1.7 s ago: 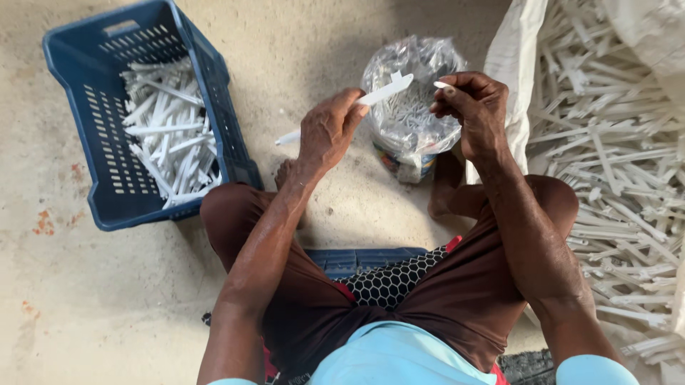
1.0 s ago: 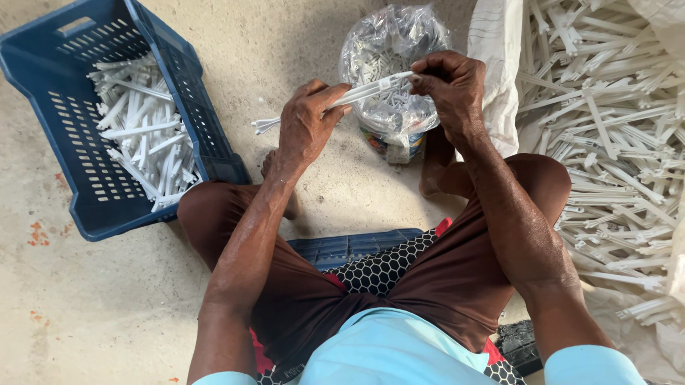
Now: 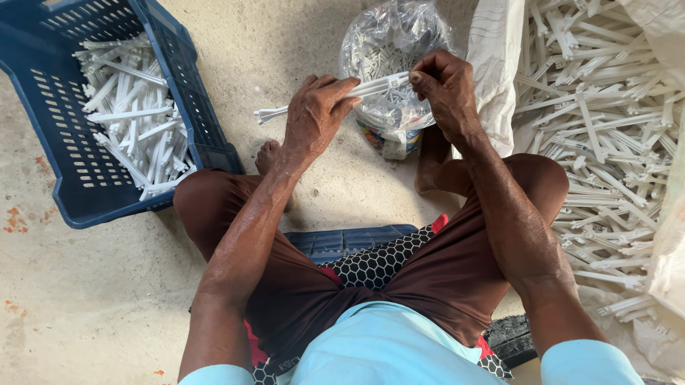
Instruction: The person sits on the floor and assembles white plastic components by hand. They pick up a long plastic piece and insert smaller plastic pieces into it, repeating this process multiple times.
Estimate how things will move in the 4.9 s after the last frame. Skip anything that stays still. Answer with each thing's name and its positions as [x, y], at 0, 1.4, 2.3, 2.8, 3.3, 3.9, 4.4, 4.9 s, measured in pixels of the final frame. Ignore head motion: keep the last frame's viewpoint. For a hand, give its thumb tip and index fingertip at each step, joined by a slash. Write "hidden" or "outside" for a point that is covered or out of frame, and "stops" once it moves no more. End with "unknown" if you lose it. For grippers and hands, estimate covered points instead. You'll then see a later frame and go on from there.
long white plastic piece: [334, 97] [353, 106] [335, 97] stops
left hand: [361, 106]/[357, 85] [375, 107]/[371, 98] [362, 102]/[357, 90] stops
right hand: [411, 72]/[414, 76] [411, 87]/[414, 84] [417, 64]/[418, 82] [433, 58]/[430, 81] [427, 61]/[423, 85] stops

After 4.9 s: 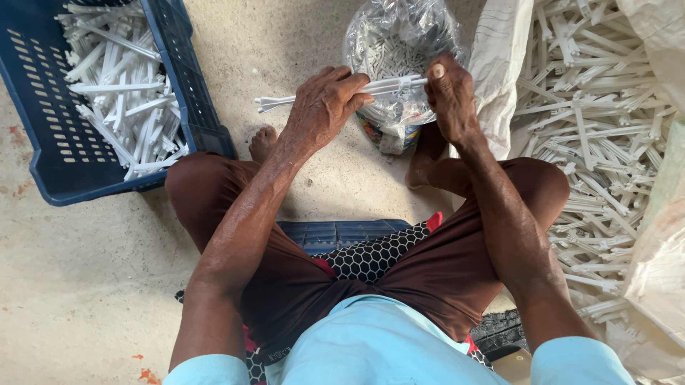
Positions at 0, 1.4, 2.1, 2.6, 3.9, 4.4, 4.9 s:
long white plastic piece: [338, 92] [339, 94] [338, 93] [335, 93] [111, 34] hidden hidden
left hand: [371, 102]/[365, 89] [375, 104]/[368, 90] [373, 103]/[366, 90] [373, 104]/[368, 84] [137, 69]/[125, 52] [356, 91]/[337, 60] [322, 83]/[310, 66]
right hand: [431, 66]/[432, 89] [426, 71]/[425, 93] [426, 75]/[430, 87] [424, 69]/[421, 94] [444, 79]/[434, 90] [607, 144]/[609, 125] [564, 231]/[579, 217]

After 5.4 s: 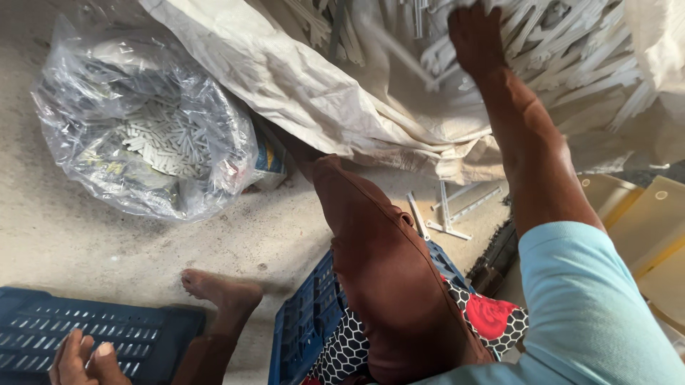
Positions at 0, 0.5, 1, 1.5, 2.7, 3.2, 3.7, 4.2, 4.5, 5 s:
bunch of long white plastic pieces: hidden [472, 54] [611, 62] outside outside outside outside outside outside [80, 355]
long white plastic piece: hidden hidden hidden hidden outside outside outside outside [25, 346] [142, 336]
handful of small white plastic pins: hidden hidden hidden hidden hidden hidden [182, 134] [126, 164] [66, 246] [102, 281]
left hand: [98, 340]/[75, 335] [105, 328]/[80, 320] [88, 384]/[53, 354] outside outside outside outside outside/[31, 364] [61, 379]/[45, 362] [97, 381]/outside
right hand: [461, 37]/[459, 27] [476, 55]/[467, 47] [581, 67]/[599, 30] outside [204, 135]/[189, 135] [196, 147]/[183, 139] [163, 111]/[164, 127] [74, 155]/[61, 144] outside [155, 304]/[179, 292]

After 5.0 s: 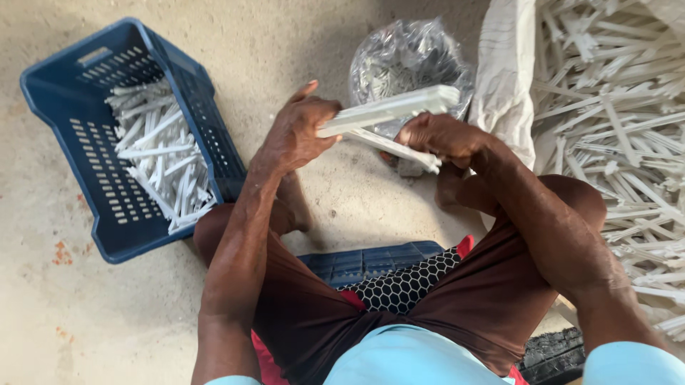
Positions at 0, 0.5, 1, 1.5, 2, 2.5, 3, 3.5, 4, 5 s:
bunch of long white plastic pieces: [375, 112] [302, 85] [319, 72] [331, 79] [337, 76] [335, 76] [343, 76] [350, 78] [358, 84] [370, 91]
long white plastic piece: [380, 142] [377, 106] [342, 119] [351, 125] [347, 126] [343, 124] [350, 116] [350, 115] [343, 123] [340, 130]
handful of small white plastic pins: [447, 97] [419, 122] [394, 144] [431, 103] [434, 106] [433, 110] [430, 105] [433, 109] [432, 110] hidden
small white plastic pin: hidden hidden hidden hidden [422, 84] [419, 87] [423, 85] [427, 84] [408, 94] [401, 105]
left hand: [343, 133]/[343, 124] [342, 106]/[328, 86] [347, 108]/[339, 97] [358, 115]/[352, 104] [355, 116]/[350, 106] [352, 115]/[345, 102] [357, 119]/[350, 103] [355, 119]/[348, 103] [356, 125]/[351, 110] [358, 131]/[353, 115]
right hand: [402, 137]/[399, 149] [376, 141]/[377, 151] [389, 131]/[372, 131] [430, 78]/[415, 84] [428, 83]/[412, 80] [422, 87]/[425, 85] [427, 77]/[418, 78] [430, 86]/[418, 82] [419, 92]/[421, 91] [401, 87]/[408, 111]

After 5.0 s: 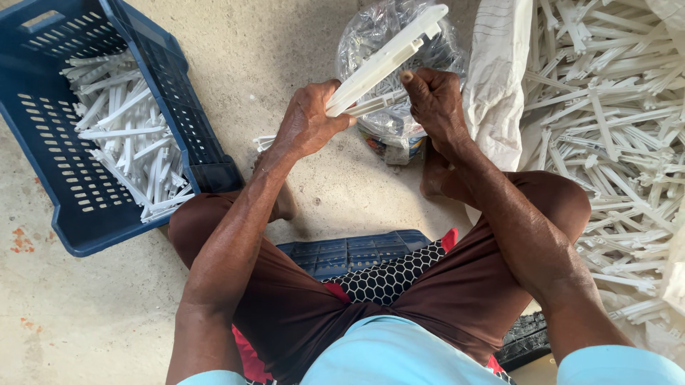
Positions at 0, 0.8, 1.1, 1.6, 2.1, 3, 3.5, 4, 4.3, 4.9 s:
bunch of long white plastic pieces: [369, 75] [370, 69] [360, 68] [330, 63] [325, 57] [329, 58] [330, 60] stops
long white plastic piece: [334, 118] [332, 113] [335, 111] [344, 102] [347, 97] [347, 103] stops
handful of small white plastic pins: hidden hidden hidden hidden [456, 97] [463, 82] [464, 85] [460, 84] [457, 84] [453, 83]
left hand: [354, 120]/[349, 101] [354, 115]/[348, 96] [357, 114]/[350, 94] [340, 103]/[333, 98] [340, 98]/[331, 90] [342, 98]/[331, 92] [340, 100]/[329, 89] [344, 102]/[331, 92] stops
right hand: [404, 75]/[410, 101] [408, 76]/[423, 102] [415, 72]/[422, 100] [427, 66]/[434, 77] [460, 55]/[457, 77] [426, 77]/[430, 77] [428, 80]/[431, 81] [433, 72]/[431, 92] [443, 64]/[435, 83] [431, 72]/[437, 81]

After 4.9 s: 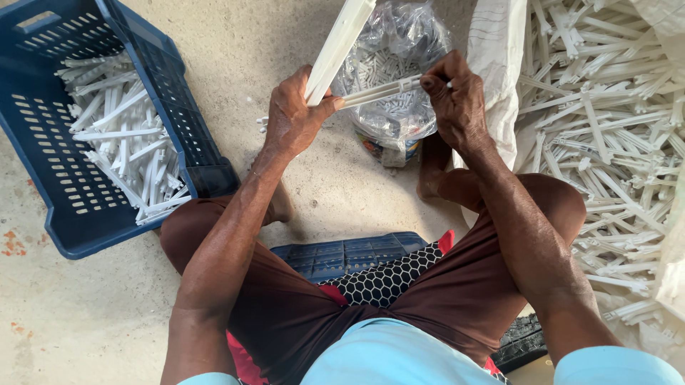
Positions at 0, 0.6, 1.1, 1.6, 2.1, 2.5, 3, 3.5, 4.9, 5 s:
right hand: [427, 74]/[434, 82] [430, 72]/[434, 88] [435, 71]/[433, 89] [436, 65]/[433, 91] [432, 66]/[433, 96] [420, 78]/[421, 97] [427, 78]/[431, 84] [449, 60]/[441, 95] [426, 71]/[431, 84] [421, 74]/[431, 84]

